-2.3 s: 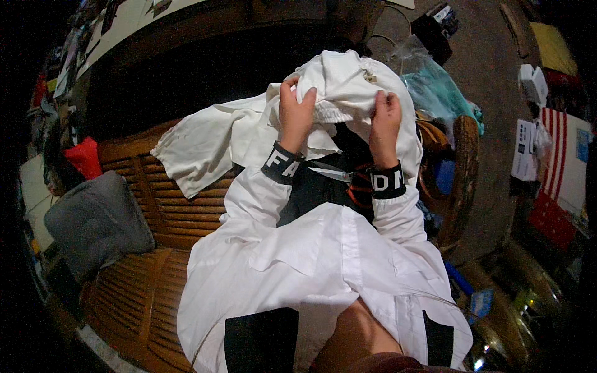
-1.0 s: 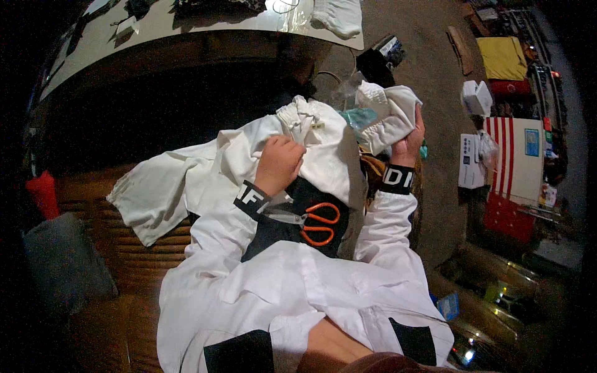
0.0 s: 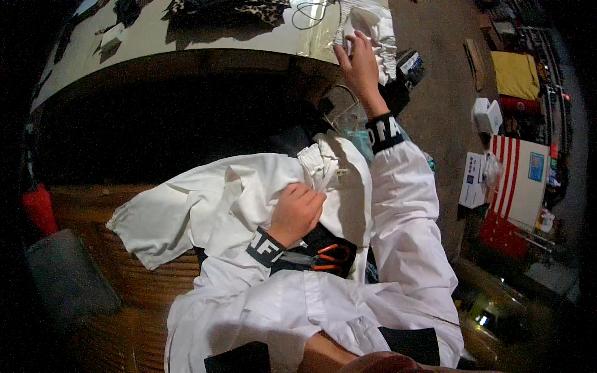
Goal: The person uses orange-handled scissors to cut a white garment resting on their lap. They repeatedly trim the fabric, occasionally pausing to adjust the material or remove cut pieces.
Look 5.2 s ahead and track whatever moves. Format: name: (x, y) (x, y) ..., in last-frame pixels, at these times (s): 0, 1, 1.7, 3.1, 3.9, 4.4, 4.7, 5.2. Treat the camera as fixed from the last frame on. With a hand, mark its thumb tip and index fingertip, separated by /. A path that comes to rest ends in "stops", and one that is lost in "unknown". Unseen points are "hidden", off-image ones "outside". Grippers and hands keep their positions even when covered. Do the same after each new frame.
orange-handled scissors: (313, 261) hidden (314, 260) (327, 206) (414, 262) (414, 264) (373, 266) (368, 256)
large white garment: (266, 191) (298, 275) (298, 275) (239, 219) (269, 225) (239, 283) (252, 250) (277, 243)
small white fabric piece with gathered cuff: (370, 34) hidden hidden (340, 57) stops
left hand: (320, 207)/(323, 198) (363, 312)/(358, 305) (287, 306)/(297, 294) (244, 255)/(231, 241) (167, 235)/(165, 222) (139, 314)/(126, 296) (188, 308)/(185, 293) (265, 243)/(272, 236)
right hand: (337, 49)/(350, 38) (320, 264)/(328, 254) (327, 259)/(336, 245) (297, 228)/(311, 220) (404, 243)/(411, 219) (387, 257)/(392, 238) (348, 260)/(358, 261) (343, 254)/(353, 257)

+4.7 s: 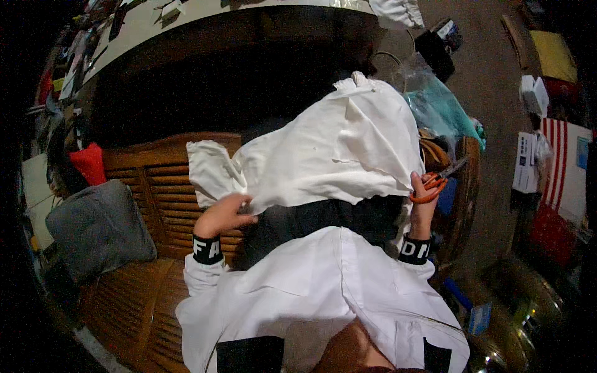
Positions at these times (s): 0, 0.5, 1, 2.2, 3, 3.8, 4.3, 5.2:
orange-handled scissors: (437, 178) (433, 171) (423, 167) (445, 168) (447, 153) (410, 181) (366, 223) (349, 203)
large white garment: (331, 149) (353, 147) (362, 143) (331, 145) (307, 118) (341, 124) (350, 135) (353, 133)
left hand: (252, 214)/(253, 199) (344, 140)/(351, 131) (384, 86)/(381, 71) (278, 175)/(288, 169) (244, 149)/(240, 131) (339, 155)/(340, 157) (333, 159)/(335, 159) (338, 167)/(339, 168)
right hand: (416, 173)/(424, 178) (411, 169)/(419, 176) (410, 169)/(414, 172) (424, 165)/(426, 167) (424, 139)/(434, 145) (399, 179)/(396, 186) (358, 239)/(359, 235) (339, 227)/(346, 213)

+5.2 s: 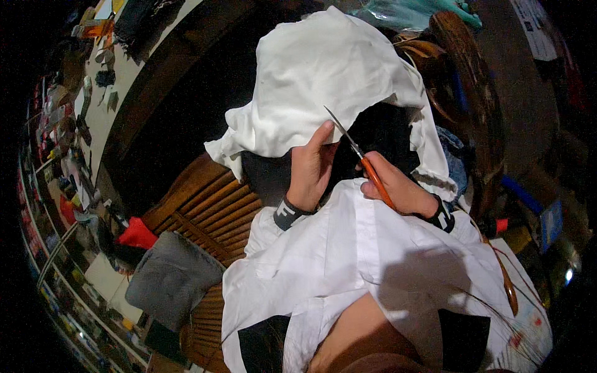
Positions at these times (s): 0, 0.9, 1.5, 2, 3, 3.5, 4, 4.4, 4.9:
orange-handled scissors: (361, 156) (369, 162) (360, 158) (363, 160) (369, 151) (370, 147) (368, 148) (363, 155) (361, 146)
large white garment: (322, 79) (316, 91) (314, 90) (305, 92) (298, 98) (294, 99) stops
left hand: (327, 124)/(330, 124) (324, 126)/(326, 130) (331, 127)/(330, 122) (327, 121)/(327, 122) (334, 124)/(334, 119) (335, 124)/(329, 113) (325, 125)/(332, 112) (320, 129)/(331, 118) (326, 129)/(333, 118)
right hand: (359, 188)/(364, 167) (370, 198)/(364, 174) (362, 193)/(360, 179) (365, 195)/(358, 180) (364, 171)/(365, 180) (368, 165)/(371, 176) (364, 167)/(365, 174) (357, 178)/(365, 180) (356, 167)/(352, 168)

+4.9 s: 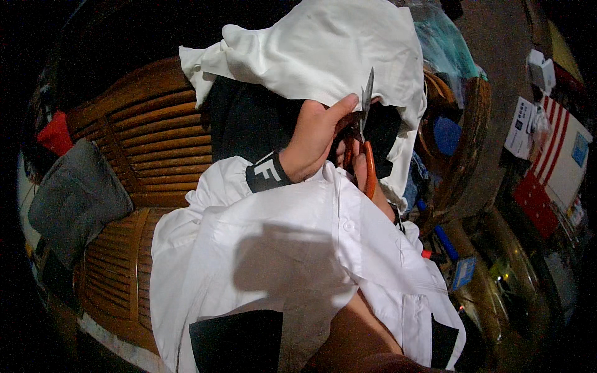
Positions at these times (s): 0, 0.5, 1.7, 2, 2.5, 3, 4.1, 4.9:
orange-handled scissors: (362, 133) (366, 131) (361, 126) (361, 123) (362, 123) (360, 121) (367, 115) (363, 113)
left hand: (351, 99)/(356, 93) (356, 103)/(359, 94) (350, 110)/(351, 96) (350, 110)/(347, 100) (347, 103)/(345, 93) (342, 100)/(343, 106) (348, 120)/(342, 98) (338, 141)/(339, 122)
right hand: (349, 150)/(338, 148) (355, 143)/(348, 153) (358, 135)/(344, 152) (359, 144)/(336, 139) (374, 157)/(341, 146) (365, 149)/(343, 146) (374, 124)/(351, 144) (363, 120)/(348, 134)

